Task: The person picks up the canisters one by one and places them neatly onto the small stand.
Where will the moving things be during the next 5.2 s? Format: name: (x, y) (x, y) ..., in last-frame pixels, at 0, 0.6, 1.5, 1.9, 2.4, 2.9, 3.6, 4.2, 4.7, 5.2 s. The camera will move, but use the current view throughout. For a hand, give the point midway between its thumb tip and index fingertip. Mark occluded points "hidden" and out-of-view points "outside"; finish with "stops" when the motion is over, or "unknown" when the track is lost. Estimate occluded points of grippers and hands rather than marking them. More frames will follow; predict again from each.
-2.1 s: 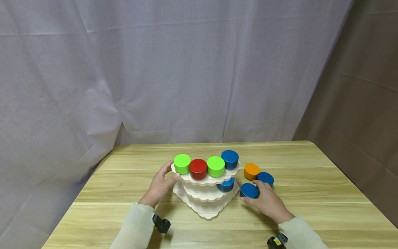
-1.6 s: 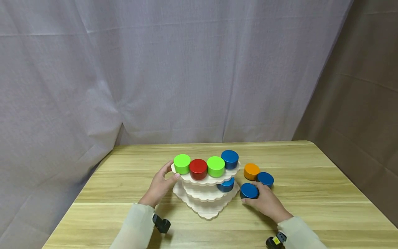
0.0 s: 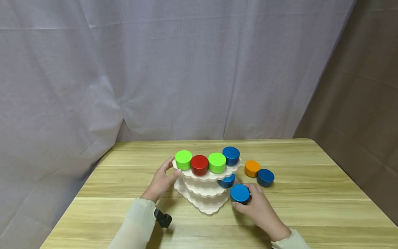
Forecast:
blue round canister: (240, 194) (223, 196) (209, 192) (208, 192) (207, 189) (204, 186) stops
right hand: (244, 194) (226, 194) (213, 192) (212, 191) (216, 189) (215, 188) (227, 186) (249, 179) (261, 174) (268, 174)

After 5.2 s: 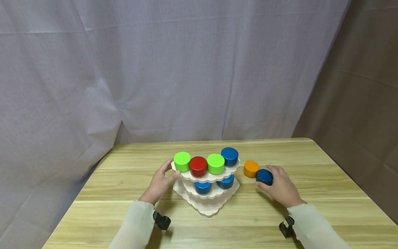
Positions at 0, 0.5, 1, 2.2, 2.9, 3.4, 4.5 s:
blue round canister: (264, 178) (265, 177) (265, 177) (255, 183) (244, 187) (238, 187) (231, 191)
right hand: (267, 174) (269, 175) (268, 176) (258, 182) (247, 186) (241, 187) (233, 187)

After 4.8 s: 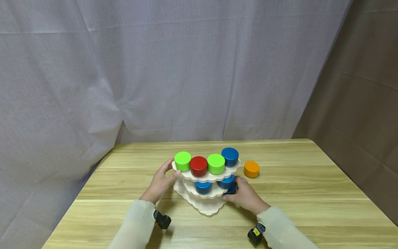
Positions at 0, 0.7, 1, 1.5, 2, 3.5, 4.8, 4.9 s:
orange round canister: (251, 169) (251, 169) (251, 169) (251, 169) (252, 168) (253, 169) (239, 198) (236, 201)
right hand: (233, 187) (248, 179) (253, 174) (257, 168) (257, 166) (257, 169) (242, 199) (239, 202)

